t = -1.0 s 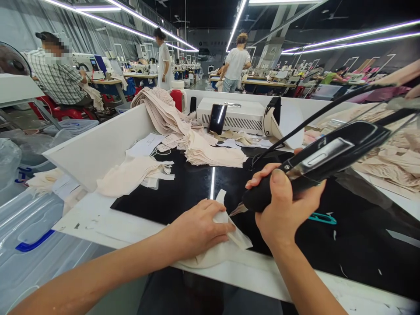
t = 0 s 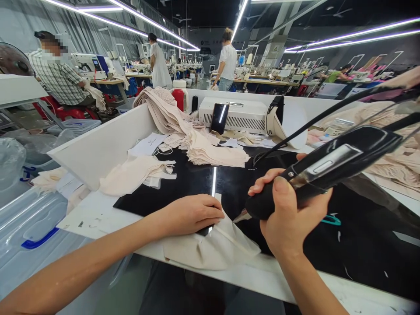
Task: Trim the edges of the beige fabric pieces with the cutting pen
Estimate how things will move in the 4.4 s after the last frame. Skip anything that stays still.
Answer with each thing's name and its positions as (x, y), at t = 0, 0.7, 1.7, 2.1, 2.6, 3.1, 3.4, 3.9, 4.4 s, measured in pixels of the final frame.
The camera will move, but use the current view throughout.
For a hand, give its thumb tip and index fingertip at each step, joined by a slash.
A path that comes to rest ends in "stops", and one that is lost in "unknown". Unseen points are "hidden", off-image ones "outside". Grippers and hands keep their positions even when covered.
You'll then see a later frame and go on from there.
black corded cutting pen: (322, 170) (310, 160) hidden hidden hidden (330, 139) (330, 139) hidden hidden
beige fabric piece: (217, 245) (218, 245) (223, 220) (227, 216) (234, 211) (215, 195) (220, 158) (213, 154) (213, 153)
left hand: (221, 221)/(225, 221) (219, 222)/(225, 221) (226, 208)/(225, 210) (265, 240)/(248, 251) (220, 186)/(224, 205) (213, 163)/(205, 179) (212, 132)/(197, 145) (203, 141)/(198, 139) (202, 144)/(202, 147)
right hand: (269, 172)/(291, 169) (264, 162)/(285, 163) unknown

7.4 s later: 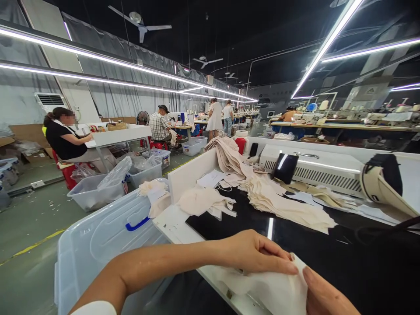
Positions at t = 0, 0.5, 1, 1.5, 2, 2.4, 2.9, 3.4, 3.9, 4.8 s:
black corded cutting pen: outside outside outside outside outside outside (402, 217) (400, 218) (402, 218) (405, 219)
beige fabric piece: (276, 289) (302, 252) (281, 277) (278, 294) (284, 307) (283, 313) (285, 312) (284, 312) stops
left hand: (312, 286)/(289, 277) (249, 225)/(243, 226) (293, 280)/(287, 276) (295, 308)/(296, 301) outside outside outside/(327, 314) (323, 312)/(321, 313) (317, 311)/(316, 314) (315, 307)/(317, 313)

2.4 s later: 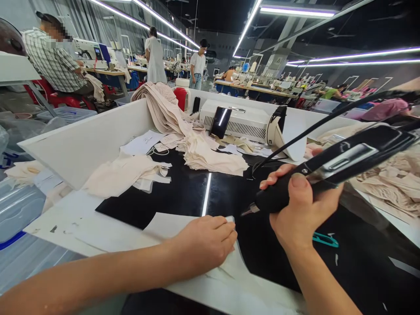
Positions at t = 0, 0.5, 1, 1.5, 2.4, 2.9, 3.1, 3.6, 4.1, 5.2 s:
black corded cutting pen: (331, 168) (328, 165) (326, 167) (325, 166) (326, 167) (324, 166) (317, 168) (362, 176) (378, 198) (372, 198)
beige fabric piece: (207, 249) (208, 250) (207, 251) (206, 251) (206, 250) (205, 250) (205, 250) (198, 222) (183, 217) (181, 216)
left hand: (236, 243)/(232, 237) (238, 243)/(234, 235) (231, 239)/(230, 236) (228, 238)/(227, 239) (227, 236)/(228, 237) (229, 240)/(229, 238) (229, 238)/(229, 236) (214, 210)/(218, 204) (237, 248)/(235, 243) (239, 241)/(230, 242)
right hand: (283, 167)/(312, 161) (285, 169)/(295, 163) (280, 173)/(290, 165) (280, 173)/(290, 164) (276, 170)/(291, 162) (277, 172)/(289, 160) (268, 172)/(281, 166) (307, 174)/(322, 173) (323, 198)/(330, 196) (316, 202)/(324, 194)

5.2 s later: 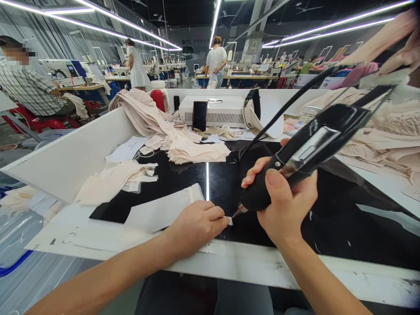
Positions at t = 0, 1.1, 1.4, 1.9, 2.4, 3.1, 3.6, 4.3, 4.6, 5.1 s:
black corded cutting pen: (308, 155) (313, 161) (311, 161) (313, 164) (285, 152) (296, 156) (291, 159) (290, 161) (305, 163) (303, 154)
beige fabric piece: (174, 209) (174, 209) (175, 208) (174, 208) (176, 209) (175, 209) (175, 209) (174, 208) (174, 208) (199, 206)
left hand: (227, 220)/(222, 223) (227, 220)/(224, 222) (225, 219)/(223, 223) (216, 217)/(216, 221) (216, 216)/(215, 223) (218, 216)/(217, 222) (217, 216)/(217, 221) (217, 216)/(217, 221) (216, 216)/(216, 221) (199, 204)/(203, 207)
right hand: (262, 168)/(274, 160) (265, 174)/(277, 167) (263, 174)/(275, 169) (265, 174)/(279, 163) (245, 162)/(264, 155) (256, 165)/(273, 155) (251, 171)/(266, 157) (250, 171)/(265, 163) (261, 174)/(276, 161) (264, 161)/(277, 161)

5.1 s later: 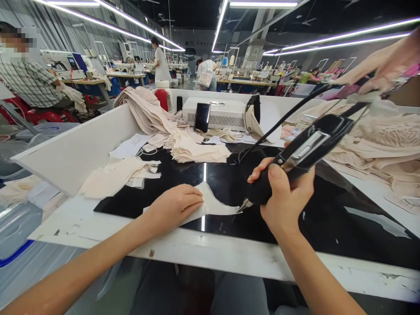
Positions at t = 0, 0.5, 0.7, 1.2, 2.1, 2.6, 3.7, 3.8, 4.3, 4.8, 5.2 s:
black corded cutting pen: (301, 157) (286, 152) (280, 152) (266, 151) (260, 155) (258, 158) (275, 157) (279, 160) (300, 172) (292, 175) (272, 143)
beige fabric piece: (200, 204) (195, 222) (194, 222) (190, 220) (190, 222) (191, 221) (196, 211) (198, 211) (201, 217) (203, 218) (202, 220)
left hand: (200, 202)/(203, 206) (199, 208)/(197, 214) (213, 207)/(220, 198) (209, 217)/(215, 203) (208, 221)/(218, 202) (208, 220)/(220, 199) (188, 195)/(200, 197) (192, 194)/(202, 195) (202, 198)/(210, 201) (200, 203)/(208, 205) (201, 204)/(209, 204)
right hand: (266, 162)/(276, 163) (259, 151)/(269, 153) (254, 151)/(264, 152) (243, 151)/(251, 152) (235, 158)/(243, 159) (232, 162)/(242, 162) (241, 160)/(255, 153) (243, 163)/(255, 157) (253, 177)/(268, 168) (255, 174)/(268, 166) (239, 143)/(256, 142)

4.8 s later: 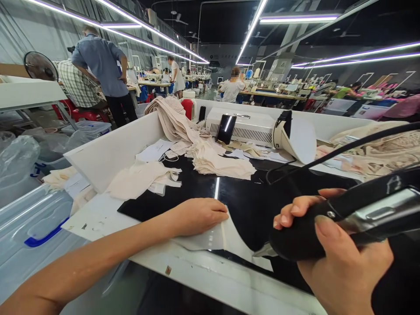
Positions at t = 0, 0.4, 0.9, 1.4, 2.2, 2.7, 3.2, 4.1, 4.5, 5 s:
black corded cutting pen: (361, 217) (327, 170) (302, 167) (313, 173) (337, 184) (323, 185) (331, 192) (413, 231) (406, 223) (357, 208)
beige fabric piece: (220, 236) (220, 238) (220, 238) (220, 237) (217, 240) (214, 238) (214, 239) (199, 226) stops
left hand: (218, 218)/(227, 222) (220, 220)/(228, 221) (221, 220)/(228, 222) (221, 220)/(229, 221) (230, 233)/(228, 234) (227, 238)/(229, 238) (225, 240)/(229, 239) (233, 247)/(233, 252) (232, 254)/(235, 254) (234, 256)/(237, 253)
right hand: (305, 206)/(318, 196) (281, 163)/(300, 165) (265, 162)/(282, 169) (271, 169)/(291, 166) (288, 177)/(308, 185) (278, 178)/(292, 182) (282, 183)/(298, 187) (328, 213)/(343, 216) (323, 206)/(343, 199) (297, 197)/(316, 188)

